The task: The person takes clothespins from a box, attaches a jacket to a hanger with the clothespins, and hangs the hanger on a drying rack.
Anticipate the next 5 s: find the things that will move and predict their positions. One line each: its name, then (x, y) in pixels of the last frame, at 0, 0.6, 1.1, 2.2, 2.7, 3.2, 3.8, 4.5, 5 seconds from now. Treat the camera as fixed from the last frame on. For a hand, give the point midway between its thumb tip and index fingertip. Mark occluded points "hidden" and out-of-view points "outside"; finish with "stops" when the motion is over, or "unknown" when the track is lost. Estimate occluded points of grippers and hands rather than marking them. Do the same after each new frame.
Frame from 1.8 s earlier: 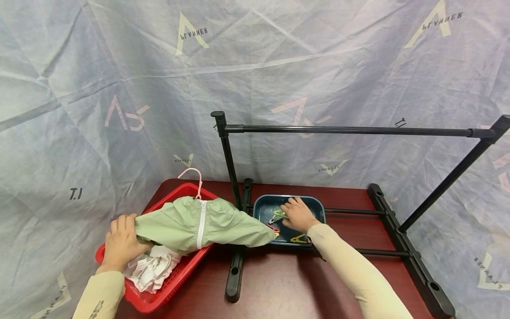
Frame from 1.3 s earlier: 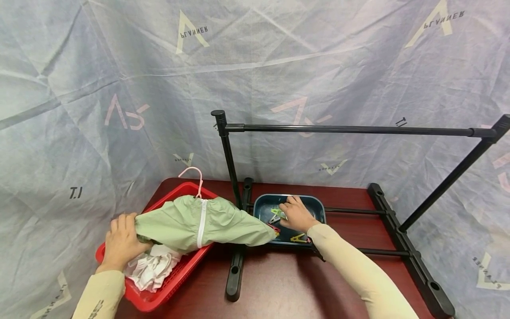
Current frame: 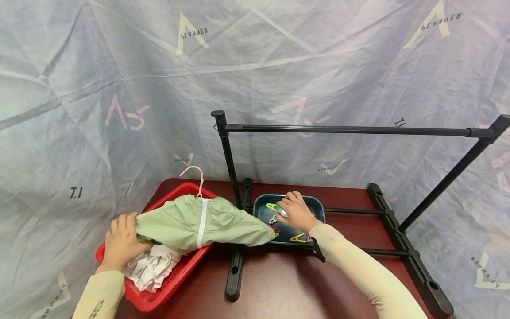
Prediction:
green clothespin: (273, 207) (273, 202) (270, 201) (253, 204) (246, 206) (238, 208) (229, 211) (220, 214) (215, 213)
right hand: (277, 210) (278, 206) (275, 205) (258, 208) (251, 210) (244, 211) (236, 213) (226, 217) (220, 216)

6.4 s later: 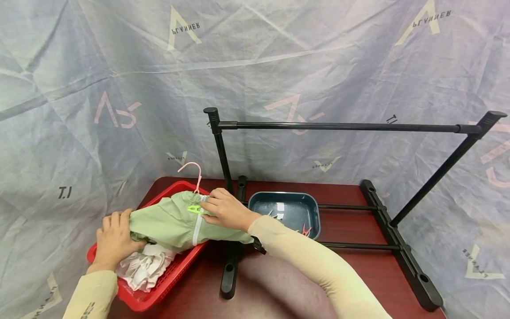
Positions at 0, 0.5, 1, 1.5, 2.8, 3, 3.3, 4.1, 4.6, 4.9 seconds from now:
green clothespin: (195, 209) (189, 208) (185, 208) (180, 207) (172, 201) stops
right hand: (200, 211) (195, 211) (191, 210) (186, 210) (181, 204) (181, 203) (180, 202) (178, 203) stops

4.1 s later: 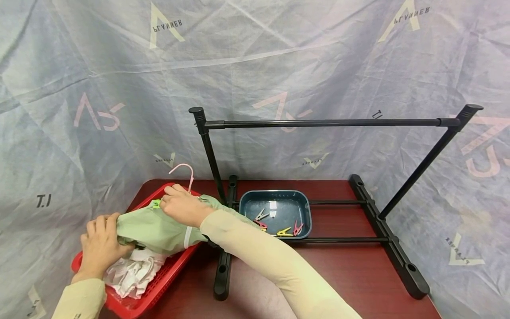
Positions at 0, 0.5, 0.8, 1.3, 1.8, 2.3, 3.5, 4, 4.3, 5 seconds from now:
right hand: (166, 206) (163, 205) (163, 204) (162, 206) (163, 208) (167, 209) (187, 209) (193, 211) (200, 212) (210, 215)

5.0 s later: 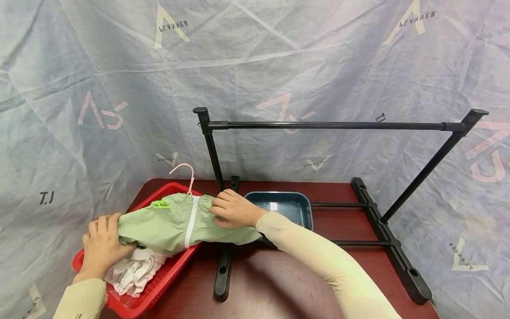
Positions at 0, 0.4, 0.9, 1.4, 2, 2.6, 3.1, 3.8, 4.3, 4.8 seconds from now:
right hand: (212, 215) (220, 214) (230, 215) (242, 215) (252, 213) (258, 216) (262, 217) stops

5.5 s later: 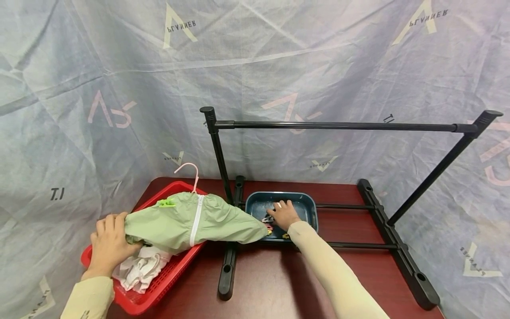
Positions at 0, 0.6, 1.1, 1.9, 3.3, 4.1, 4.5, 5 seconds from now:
pale gray clothespin: (268, 218) (268, 218) (269, 217) (274, 217) (279, 214) (275, 210) (271, 208) (271, 205)
right hand: (271, 218) (272, 217) (273, 217) (277, 217) (284, 214) (277, 213) stops

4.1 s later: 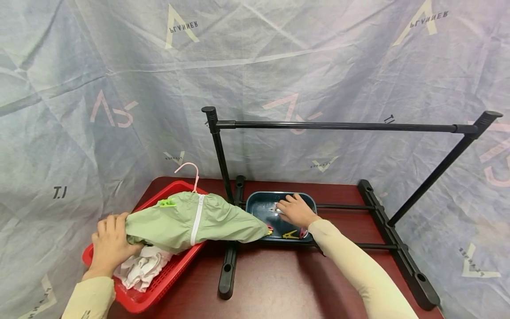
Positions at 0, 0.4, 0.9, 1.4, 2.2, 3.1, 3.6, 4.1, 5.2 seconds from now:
pale gray clothespin: (275, 210) (272, 207) (271, 204) (269, 205) (265, 206) (261, 207) (259, 209) (258, 211) (253, 215)
right hand: (278, 213) (276, 211) (277, 209) (274, 209) (270, 210) (268, 211) (266, 213) (265, 213) (261, 217)

